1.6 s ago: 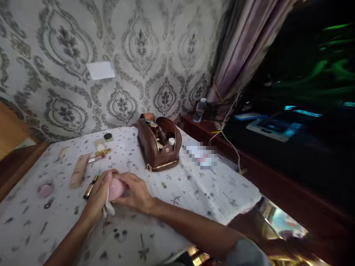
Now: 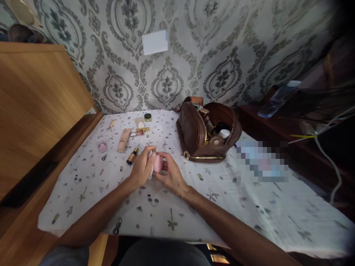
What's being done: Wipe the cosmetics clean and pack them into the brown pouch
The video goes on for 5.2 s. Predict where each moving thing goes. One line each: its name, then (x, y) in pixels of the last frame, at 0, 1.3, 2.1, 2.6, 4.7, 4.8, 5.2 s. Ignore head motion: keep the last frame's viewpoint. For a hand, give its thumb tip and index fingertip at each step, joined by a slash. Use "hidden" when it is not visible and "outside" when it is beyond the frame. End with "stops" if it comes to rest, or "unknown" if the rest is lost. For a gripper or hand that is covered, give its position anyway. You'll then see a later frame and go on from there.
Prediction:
pink round jar: (158, 163) (154, 161) (155, 160) (174, 145) hidden hidden hidden
white wipe: (151, 166) (143, 172) (148, 165) (154, 178) (158, 184) stops
left hand: (154, 152)/(156, 149) (144, 145)/(153, 152) (153, 159)/(156, 148) (158, 159)/(160, 157) (170, 170)/(170, 171) stops
right hand: (153, 172)/(155, 154) (151, 166)/(153, 160) (157, 159)/(151, 164) (171, 158)/(179, 135) (210, 118)/(209, 113) stops

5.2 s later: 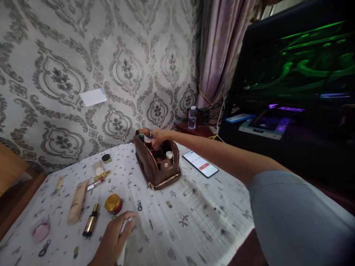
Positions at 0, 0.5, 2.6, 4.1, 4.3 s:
white wipe: (122, 248) (123, 246) (102, 224) (103, 205) (104, 214)
red jar with gold lid: (114, 204) (114, 204) (111, 226) (103, 228) (109, 214)
left hand: (134, 219)/(138, 218) (134, 220)/(138, 218) (100, 195)/(109, 200) (93, 197)/(113, 194) (95, 197)/(115, 194)

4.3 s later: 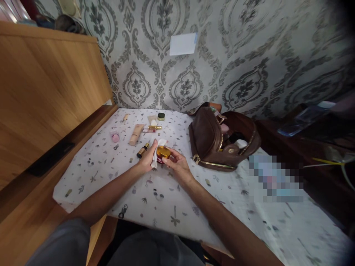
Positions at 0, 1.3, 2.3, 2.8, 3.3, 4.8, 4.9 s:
white wipe: (158, 152) (159, 149) (160, 159) (156, 162) (155, 160) (166, 171) (166, 170)
red jar with gold lid: (163, 154) (164, 156) (165, 151) (164, 155) (165, 157) (231, 131) (228, 131)
left hand: (157, 137)/(168, 145) (163, 147)/(162, 149) (164, 149)/(163, 152) (158, 142)/(158, 161) (161, 142)/(159, 155) (173, 162)/(175, 163) (172, 163)/(174, 163)
right hand: (161, 159)/(162, 149) (159, 159)/(166, 155) (164, 155)/(168, 153) (162, 161)/(162, 150) (162, 160)/(166, 151) (228, 136)/(232, 133) (228, 138)/(231, 134)

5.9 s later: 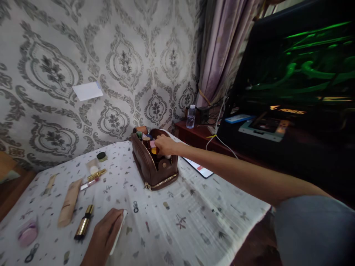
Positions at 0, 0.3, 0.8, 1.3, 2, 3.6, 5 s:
white wipe: (119, 230) (119, 230) (119, 228) (119, 225) (122, 222) hidden (108, 197)
cream tube with white cap: (93, 167) (93, 167) (93, 167) (93, 167) (93, 167) hidden (119, 220)
left hand: (123, 218)/(126, 216) (123, 220)/(126, 215) (122, 217)/(126, 216) (121, 215)/(123, 214) (124, 214)/(127, 216) (99, 163)/(91, 163) (113, 188)/(115, 194)
right hand: (159, 156)/(158, 148) (159, 157)/(159, 149) (160, 161)/(160, 165) (171, 174)/(163, 173) (162, 176)/(157, 170) (141, 213)/(132, 219) (115, 223)/(108, 222)

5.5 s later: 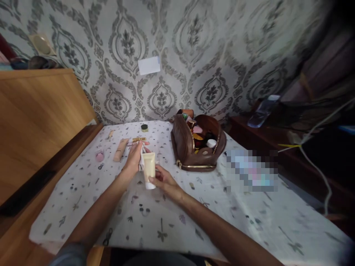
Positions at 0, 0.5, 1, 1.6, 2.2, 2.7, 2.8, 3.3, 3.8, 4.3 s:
white wipe: (142, 156) (154, 167) (152, 167) (150, 166) (145, 155) (187, 148) (190, 146) (186, 148) stops
cream tube with white cap: (149, 170) (162, 156) (164, 159) (165, 158) (160, 168) (225, 137) (226, 130) (219, 124) (205, 131) (193, 134)
left hand: (142, 140)/(148, 146) (160, 158)/(164, 156) (162, 177)/(163, 163) (155, 159)/(155, 167) (151, 153)/(147, 158) (180, 148)/(191, 139) (181, 148)/(194, 138) (181, 146)/(194, 139) (187, 145)/(194, 139) (185, 147)/(194, 139)
right hand: (148, 179)/(147, 170) (157, 166)/(159, 159) (160, 162)/(161, 160) (158, 165)/(157, 163) (161, 179)/(159, 167) (231, 143)/(236, 135) (233, 135)/(238, 126) (221, 124)/(227, 118) (207, 132)/(204, 127) (191, 136)/(189, 133)

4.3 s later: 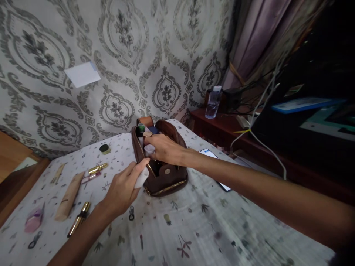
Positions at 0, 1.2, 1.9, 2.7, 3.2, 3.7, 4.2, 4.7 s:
white wipe: (141, 177) (128, 218) (94, 217) (75, 207) (82, 205) (24, 213) (94, 206) (97, 205)
black and gold bottle: (79, 219) (79, 219) (79, 219) (79, 219) (79, 219) (79, 219) (90, 222) (104, 224)
left hand: (139, 175)/(148, 159) (123, 227)/(128, 205) (94, 213)/(92, 225) (73, 206)/(74, 204) (81, 211)/(83, 212) (27, 214)/(29, 213) (86, 216)/(94, 200) (95, 212)/(97, 214)
right hand: (148, 153)/(145, 149) (171, 187)/(161, 184) (117, 214)/(111, 214) (99, 227)/(98, 228) (99, 227)/(98, 228) (107, 226)/(99, 229) (107, 226)/(99, 228) (84, 248)/(91, 237)

